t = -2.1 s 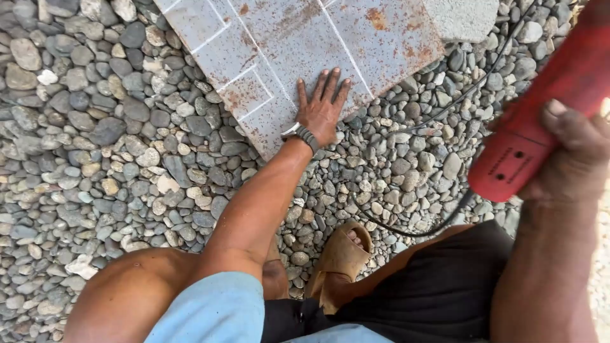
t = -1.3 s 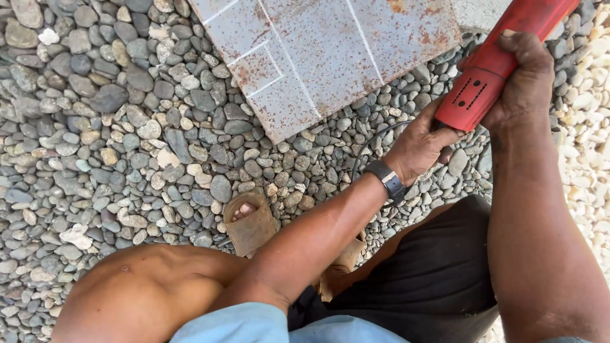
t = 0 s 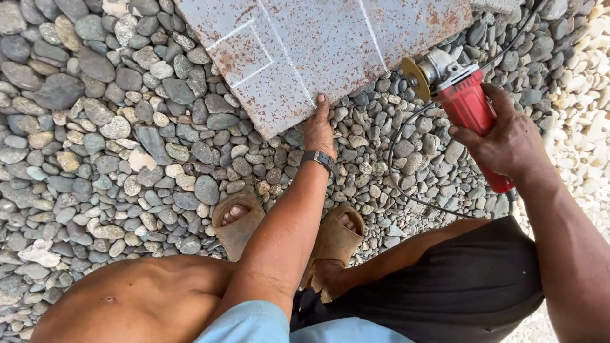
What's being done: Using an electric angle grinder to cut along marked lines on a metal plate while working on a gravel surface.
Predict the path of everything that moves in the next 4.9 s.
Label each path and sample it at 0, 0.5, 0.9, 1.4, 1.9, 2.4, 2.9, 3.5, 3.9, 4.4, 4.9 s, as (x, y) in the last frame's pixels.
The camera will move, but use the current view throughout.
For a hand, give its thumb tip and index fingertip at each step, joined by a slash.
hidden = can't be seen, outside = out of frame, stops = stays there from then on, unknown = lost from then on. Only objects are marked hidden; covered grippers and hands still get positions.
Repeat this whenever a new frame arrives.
red corded angle grinder: (465, 110) (456, 109) (454, 110) (453, 109) (454, 107) (453, 107) (452, 101) (448, 90) (444, 82) (442, 75) (439, 64)
left hand: (321, 96)/(333, 108) (322, 96)/(336, 108) (322, 95)/(337, 109) (322, 95)/(337, 106) (321, 95)/(338, 106) (322, 95)/(341, 102) (322, 97)/(342, 102) (322, 95)/(339, 108) (320, 95)/(341, 103) (321, 95)/(342, 103) (305, 77)/(311, 84)
right hand: (457, 131)/(483, 87) (447, 126)/(477, 82) (444, 128)/(472, 85) (443, 126)/(471, 83) (443, 124)/(472, 82) (443, 124)/(472, 81) (442, 119)/(469, 74) (438, 108)/(466, 62) (433, 102)/(459, 54) (432, 96)/(457, 49) (430, 86)/(453, 42)

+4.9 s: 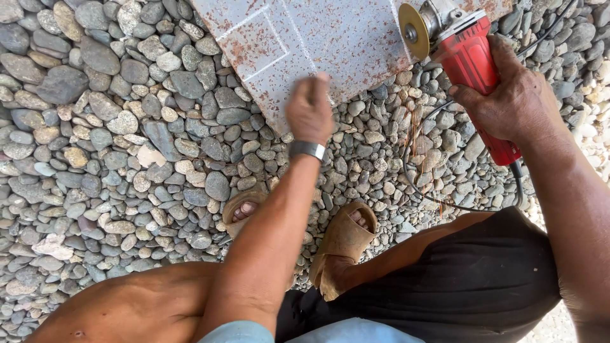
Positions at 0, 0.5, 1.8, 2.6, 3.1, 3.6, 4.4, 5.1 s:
red corded angle grinder: (470, 65) (466, 51) (452, 11) outside outside outside (460, 51) (529, 77)
left hand: (322, 75)/(327, 82) (217, 58)/(193, 39) (222, 58)/(201, 39) (224, 59)/(204, 40) (224, 59)/(204, 40) (224, 59)/(205, 41) (221, 57)/(201, 39) (186, 10)/outside
right hand: (459, 89)/(488, 39) (455, 77)/(479, 28) (440, 40)/outside (430, 14)/outside (425, 2)/outside outside (451, 73)/(483, 21) (505, 108)/(553, 55)

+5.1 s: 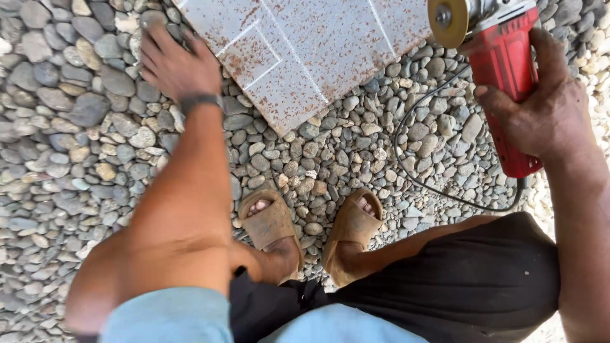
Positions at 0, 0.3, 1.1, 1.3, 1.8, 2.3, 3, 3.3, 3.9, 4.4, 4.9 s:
red corded angle grinder: (501, 62) (516, 72) (442, 36) (448, 31) (443, 43) (440, 37) (437, 32) (431, 18) outside outside outside
left hand: (188, 33)/(156, 17) (154, 60)/(93, 10) (179, 103)/(120, 51) (157, 102)/(83, 86) (161, 103)/(83, 82) (160, 103)/(81, 84) (160, 103)/(81, 83) (161, 104)/(81, 84) (163, 104)/(82, 85) stops
right hand: (482, 93)/(522, 39) (491, 101)/(551, 37) (437, 60)/outside (446, 64)/outside (437, 68)/(467, 5) (434, 62)/outside (429, 54)/outside (427, 44)/outside (419, 22)/outside (405, 1)/outside outside

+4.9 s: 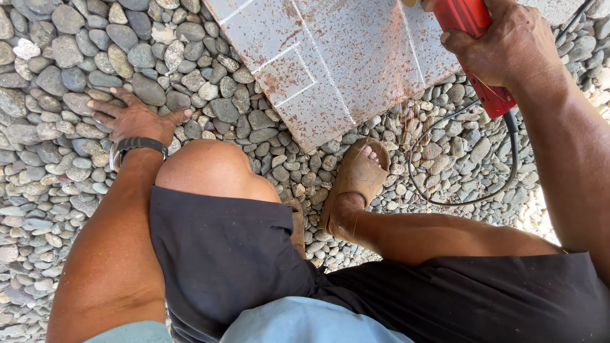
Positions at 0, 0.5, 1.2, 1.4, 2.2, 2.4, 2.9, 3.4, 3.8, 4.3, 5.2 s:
red corded angle grinder: (462, 13) (463, 22) (463, 38) (470, 49) (476, 90) (478, 98) (481, 109) (481, 112) (476, 91) (471, 66) (474, 92)
right hand: (450, 37)/(470, 5) (452, 47)/(470, 12) (459, 65)/(474, 18) (465, 77)/(478, 36) (471, 114)/(503, 58) (472, 119)/(506, 69) (475, 132)/(505, 81) (475, 136)/(506, 87) (470, 115)/(503, 60) (467, 89)/(501, 32) (468, 116)/(502, 63)

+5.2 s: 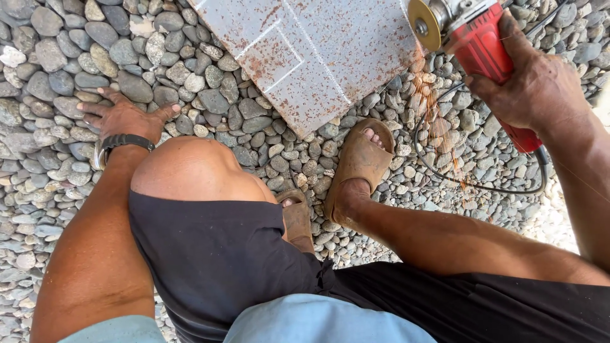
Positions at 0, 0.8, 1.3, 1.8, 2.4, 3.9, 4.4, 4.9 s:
red corded angle grinder: (480, 50) (488, 64) (489, 67) (489, 68) (489, 69) (488, 71) (487, 70) (489, 81)
right hand: (475, 77)/(511, 12) (484, 93)/(516, 30) (487, 96)/(513, 32) (482, 97)/(517, 35) (485, 99)/(517, 33) (484, 100)/(517, 38) (484, 98)/(516, 38) (483, 107)/(515, 49)

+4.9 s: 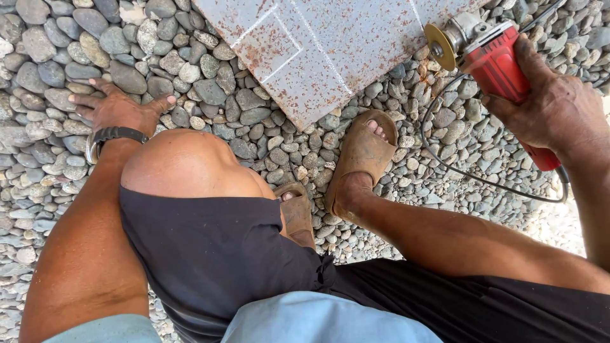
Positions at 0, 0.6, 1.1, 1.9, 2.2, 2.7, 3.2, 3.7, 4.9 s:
red corded angle grinder: (498, 69) (494, 44) (497, 51) (492, 35) (489, 32) (489, 29) (489, 31) (488, 40) (488, 25)
right hand: (491, 96)/(525, 34) (485, 75)/(525, 2) (491, 82)/(527, 11) (488, 66)/outside (484, 59)/outside (483, 59)/outside (482, 64)/outside (483, 73)/(520, 1) (483, 56)/outside

